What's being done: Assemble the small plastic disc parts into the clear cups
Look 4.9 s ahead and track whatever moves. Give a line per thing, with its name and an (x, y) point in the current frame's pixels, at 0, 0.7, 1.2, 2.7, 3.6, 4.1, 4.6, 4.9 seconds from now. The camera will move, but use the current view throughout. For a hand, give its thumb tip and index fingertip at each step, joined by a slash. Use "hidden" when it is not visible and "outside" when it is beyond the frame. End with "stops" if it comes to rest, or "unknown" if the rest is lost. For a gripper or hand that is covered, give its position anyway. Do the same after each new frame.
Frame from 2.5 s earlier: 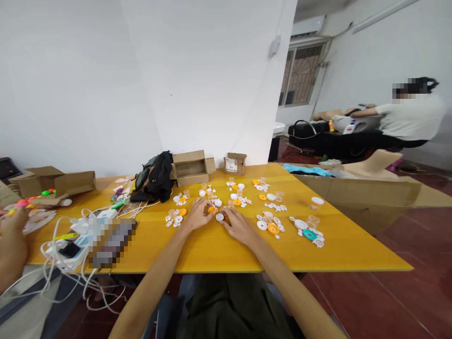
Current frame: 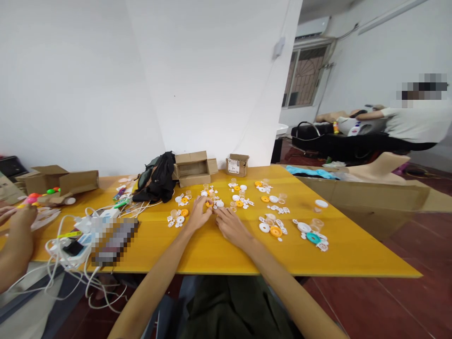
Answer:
left hand: (209, 208)/(212, 206) (222, 220)/(222, 213) (222, 221)/(223, 216) (220, 220)/(222, 217) (222, 219)/(224, 219) stops
right hand: (218, 223)/(211, 225) (224, 214)/(219, 219) (222, 215)/(218, 220) (222, 223)/(218, 214) (222, 221)/(219, 216) (220, 221)/(219, 212) (219, 221)/(219, 214) (221, 222)/(220, 217)

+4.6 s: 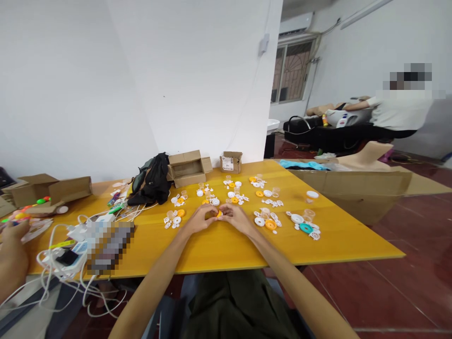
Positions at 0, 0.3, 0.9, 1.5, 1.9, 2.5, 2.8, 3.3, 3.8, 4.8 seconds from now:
left hand: (219, 218)/(219, 218) (218, 218)/(220, 219) (220, 221)/(222, 218) (221, 222)/(223, 221) (222, 222)/(225, 220) (223, 223)/(223, 219) (224, 223)/(226, 223) (223, 223)/(226, 225) (224, 224)/(223, 218) (222, 222)/(223, 218)
right hand: (216, 219)/(216, 213) (218, 220)/(216, 215) (219, 220)/(218, 218) (220, 219)/(219, 219) (221, 220)/(220, 219) (225, 221)/(221, 221) (223, 220)/(223, 224) (223, 220)/(221, 223) (226, 221)/(221, 222) (223, 218)/(221, 219)

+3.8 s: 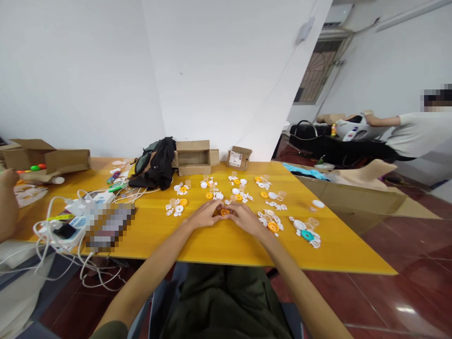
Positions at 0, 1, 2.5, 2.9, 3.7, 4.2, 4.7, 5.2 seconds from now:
left hand: (224, 217)/(224, 212) (222, 215)/(223, 212) (225, 215)/(220, 213) (223, 212)/(219, 214) (227, 212)/(221, 213) (226, 210)/(224, 209) (215, 201)/(220, 206) (215, 205)/(223, 207)
right hand: (226, 215)/(220, 215) (223, 211)/(221, 212) (221, 210)/(220, 213) (221, 210)/(219, 212) (220, 204)/(225, 213) (220, 202)/(224, 208) (221, 211)/(219, 212) (222, 216)/(219, 213)

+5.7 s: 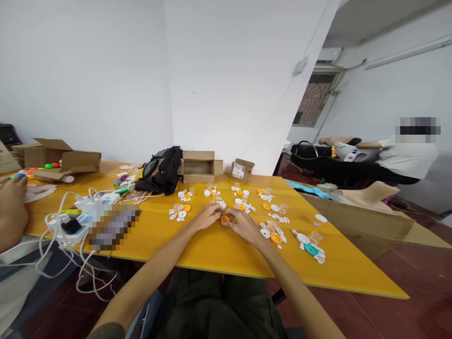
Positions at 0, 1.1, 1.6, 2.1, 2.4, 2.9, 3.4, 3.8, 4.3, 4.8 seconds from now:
orange plastic disc: (225, 218) (212, 219) (218, 217) stops
left hand: (218, 216)/(225, 215) (209, 201)/(215, 202) (215, 212)/(220, 213) (223, 224)/(221, 221) (222, 225)/(221, 220) (223, 225)/(222, 222) stops
right hand: (225, 223)/(221, 219) (211, 222)/(211, 221) (228, 219)/(221, 220) (228, 219)/(219, 220) (226, 219)/(219, 222) (225, 219)/(221, 221) stops

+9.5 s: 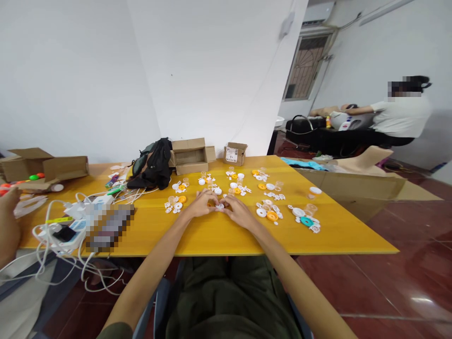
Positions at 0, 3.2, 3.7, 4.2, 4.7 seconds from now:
left hand: (219, 210)/(218, 210) (173, 232)/(180, 238) (207, 215)/(211, 204) (207, 209)/(209, 209) (204, 206)/(207, 211)

